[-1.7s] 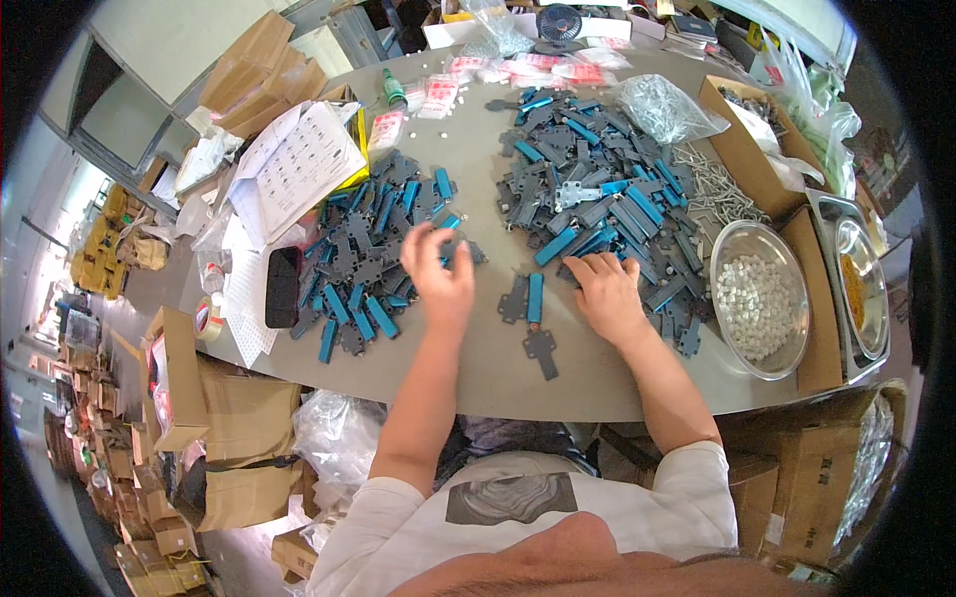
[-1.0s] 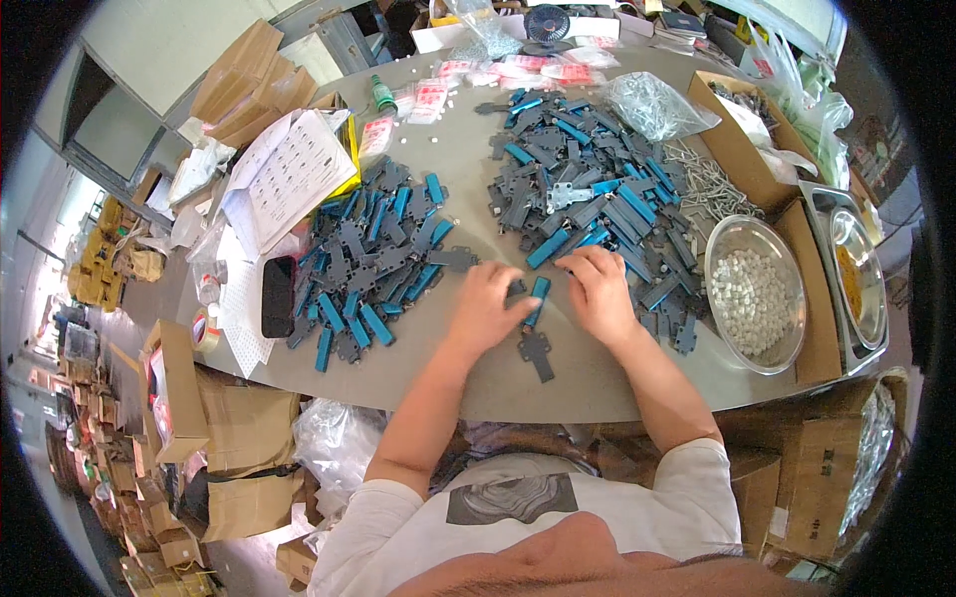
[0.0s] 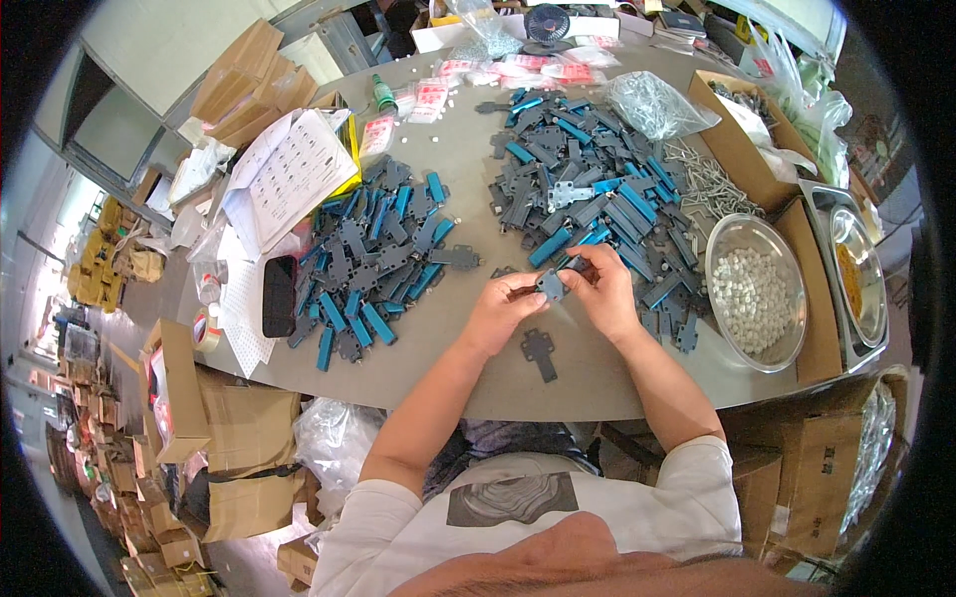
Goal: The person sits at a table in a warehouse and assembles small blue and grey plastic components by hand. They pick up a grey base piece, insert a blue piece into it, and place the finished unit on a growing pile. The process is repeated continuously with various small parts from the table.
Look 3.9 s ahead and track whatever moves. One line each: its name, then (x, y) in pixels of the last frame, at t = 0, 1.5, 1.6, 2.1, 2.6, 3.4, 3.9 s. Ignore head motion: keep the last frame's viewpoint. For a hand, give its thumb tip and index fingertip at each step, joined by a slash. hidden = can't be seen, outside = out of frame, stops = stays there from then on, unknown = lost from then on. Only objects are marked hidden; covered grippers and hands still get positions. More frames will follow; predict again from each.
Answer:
grey cross-shaped base plate: (503, 275) (525, 295) (524, 297) (530, 286) (528, 292) (542, 291) hidden
blue plastic latch body: hidden (619, 250) (618, 250) (566, 276) (545, 287) (542, 283) hidden
left hand: (541, 293)/(549, 279) (516, 310)/(514, 275) (518, 316)/(515, 285) (526, 293)/(528, 267) (540, 300)/(544, 274) (527, 288)/(536, 268) (429, 248)/(406, 232)
right hand: (563, 275)/(571, 254) (635, 254)/(624, 225) (634, 251)/(621, 216) (565, 291)/(559, 266) (559, 296)/(558, 282) (562, 285)/(577, 289) (625, 251)/(638, 227)

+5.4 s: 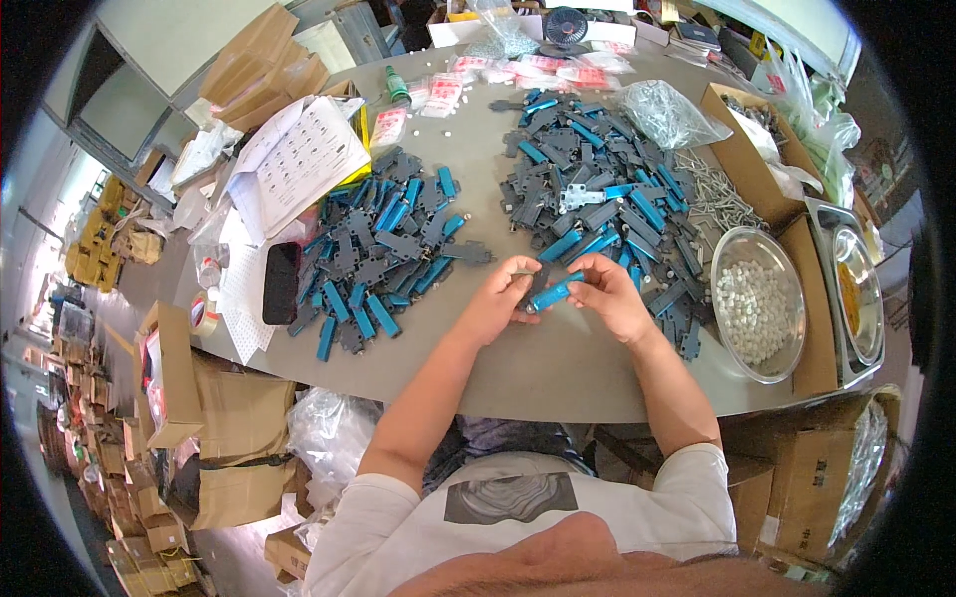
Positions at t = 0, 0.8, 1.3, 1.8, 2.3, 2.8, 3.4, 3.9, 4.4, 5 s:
grey cross-shaped base plate: (526, 284) (541, 297) (544, 303) (546, 300) hidden hidden hidden hidden hidden hidden
grey cross-shaped base plate: hidden hidden hidden hidden hidden (521, 221) (528, 222) (538, 257) (534, 264) (532, 265)
blue plastic latch body: hidden hidden hidden hidden hidden (633, 230) (591, 237) (560, 252) (547, 262) (540, 266)
left hand: (533, 281)/(539, 273) (557, 313)/(567, 278) (557, 306)/(568, 289) (554, 311)/(560, 298) (459, 245)/(435, 220) (533, 239)/(515, 212) (533, 257)/(527, 240) (539, 282)/(535, 238) (542, 279)/(537, 240) (536, 262)/(536, 255)
right hand: (570, 290)/(570, 272) (563, 289)/(570, 271) (563, 288)/(569, 269) (567, 292)/(568, 277) (631, 253)/(635, 233) (635, 236)/(639, 222) (608, 244)/(611, 237) (571, 271)/(567, 261) (554, 285)/(557, 273) (548, 291)/(554, 287)

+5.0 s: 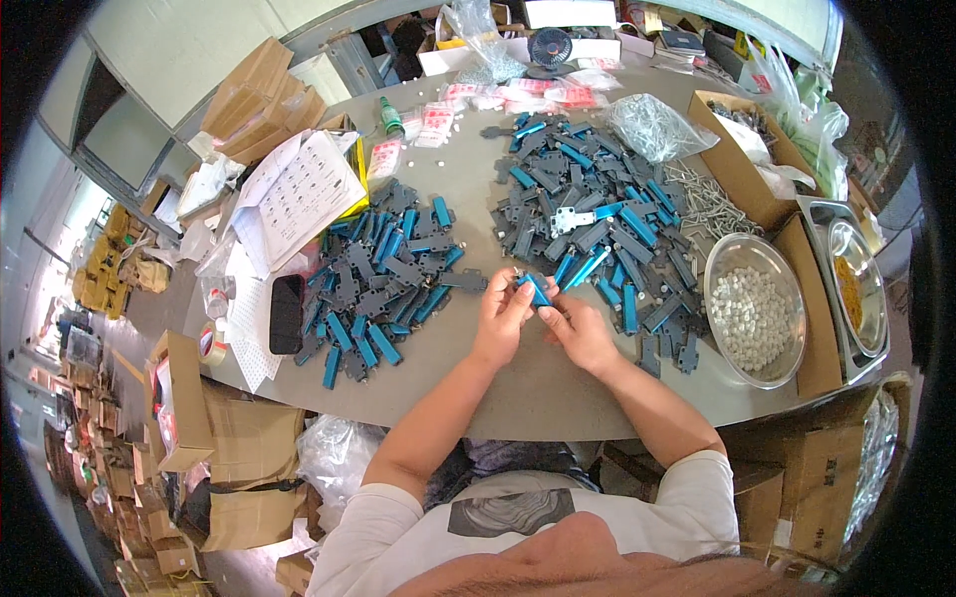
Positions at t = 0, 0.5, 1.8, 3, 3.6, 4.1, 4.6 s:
grey cross-shaped base plate: (526, 290) (476, 266) hidden hidden hidden hidden hidden
blue plastic latch body: (533, 290) (474, 261) hidden hidden hidden hidden hidden
grey cross-shaped base plate: hidden hidden (529, 246) (549, 277) (556, 281) (553, 281) hidden
blue plastic latch body: hidden hidden (575, 258) (564, 269) (566, 279) (558, 276) hidden
left hand: (529, 286)/(528, 279) (480, 262)/(470, 255) (542, 248)/(528, 240) (541, 276)/(533, 265) (551, 278)/(547, 265) (536, 268)/(537, 260) (457, 257)/(452, 232)
right hand: (542, 314)/(549, 309) (541, 309)/(551, 290) (587, 273)/(589, 259) (582, 284)/(577, 270) (577, 285)/(585, 274) (574, 291)/(576, 301) (533, 296)/(518, 277)

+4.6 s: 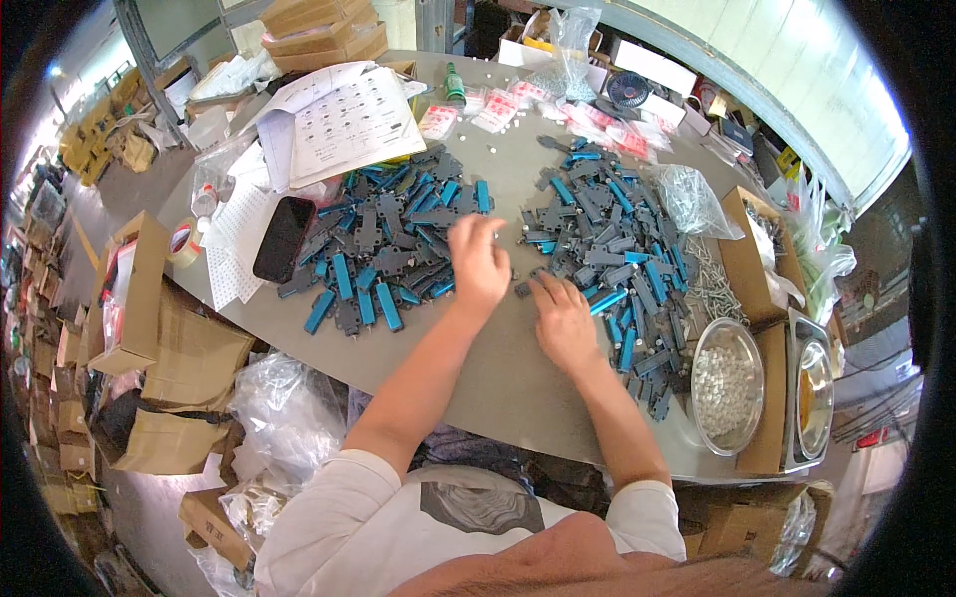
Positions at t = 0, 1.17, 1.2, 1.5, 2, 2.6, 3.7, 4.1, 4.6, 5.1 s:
blue plastic latch body: hidden (530, 244) (532, 250) (544, 281) (561, 288) (560, 286) hidden hidden hidden hidden
grey cross-shaped base plate: hidden (579, 281) (576, 282) (565, 294) (568, 296) (565, 292) hidden hidden hidden hidden
grey cross-shaped base plate: hidden hidden hidden hidden hidden hidden (523, 268) (526, 280) (526, 287) (547, 292)
blue plastic latch body: hidden hidden hidden hidden hidden hidden (587, 286) (573, 285) (570, 285) (561, 283)
left hand: (492, 245)/(499, 221) (520, 252)/(524, 234) (524, 258)/(528, 240) (546, 291)/(553, 276) (554, 291)/(561, 280) (541, 273)/(543, 265) (509, 278)/(515, 260) (518, 288)/(521, 265) (521, 303)/(526, 278) (551, 291)/(562, 269)
right hand: (547, 308)/(539, 286) (583, 305)/(583, 273) (582, 304)/(581, 274) (575, 300)/(578, 285) (575, 296)/(582, 285) (587, 289)/(585, 303) (584, 304)/(595, 280) (572, 300)/(582, 282) (571, 300)/(579, 279) (567, 299)/(575, 285)

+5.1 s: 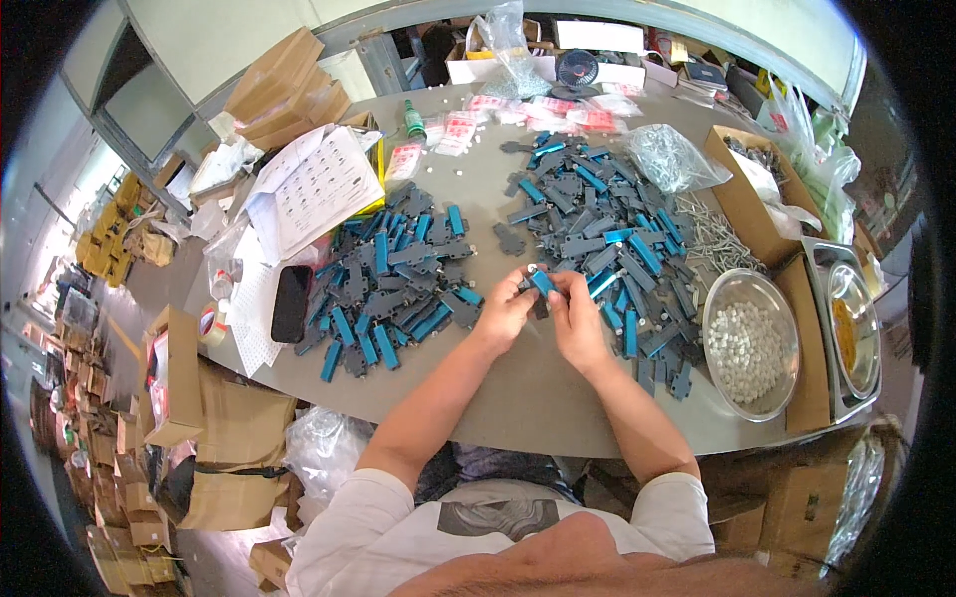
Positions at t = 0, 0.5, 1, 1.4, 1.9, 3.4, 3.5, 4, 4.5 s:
grey cross-shaped base plate: (535, 296) (540, 290) (529, 289) (421, 247) hidden hidden hidden hidden hidden
blue plastic latch body: (542, 284) (544, 284) (533, 286) (420, 242) hidden hidden hidden hidden hidden
grey cross-shaped base plate: hidden hidden hidden hidden hidden hidden (593, 242) (540, 272) (545, 277)
left hand: (537, 293)/(545, 269) (544, 295)/(548, 263) (521, 272)/(532, 260) (433, 240)/(422, 228) (471, 255)/(462, 238) (533, 274)/(542, 272) (534, 276)/(539, 263) (537, 298)/(540, 256) (530, 270)/(544, 258)
right hand: (552, 297)/(556, 282) (546, 303)/(561, 290) (540, 311)/(548, 313) (537, 305)/(536, 296) (513, 290)/(505, 282) (569, 278)/(563, 260) (593, 254)/(588, 237) (541, 288)/(546, 292) (541, 287)/(546, 287)

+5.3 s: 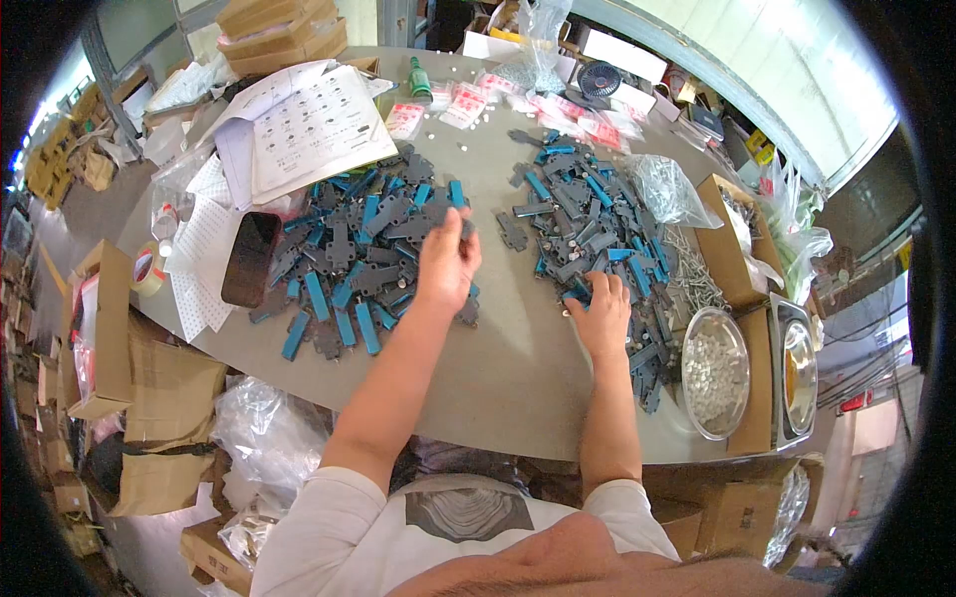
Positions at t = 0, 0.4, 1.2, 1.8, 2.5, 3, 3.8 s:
grey cross-shaped base plate: (512, 231) (509, 223) (537, 281) (539, 283) (423, 201) hidden hidden
blue plastic latch body: (580, 290) (589, 279) (545, 280) (543, 277) (424, 197) hidden hidden
grey cross-shaped base plate: hidden hidden hidden hidden hidden (557, 248) (544, 277)
blue plastic latch body: hidden hidden hidden hidden hidden (604, 270) (559, 263)
left hand: (454, 216)/(472, 222) (515, 252)/(524, 233) (536, 284)/(551, 256) (535, 273)/(544, 262) (437, 203)/(425, 186) (557, 257)/(553, 238) (526, 275)/(530, 273)
right hand: (576, 297)/(589, 280) (590, 286)/(595, 275) (548, 286)/(553, 284) (540, 290)/(546, 298) (562, 291)/(565, 267) (616, 269)/(618, 261) (583, 270)/(585, 270)

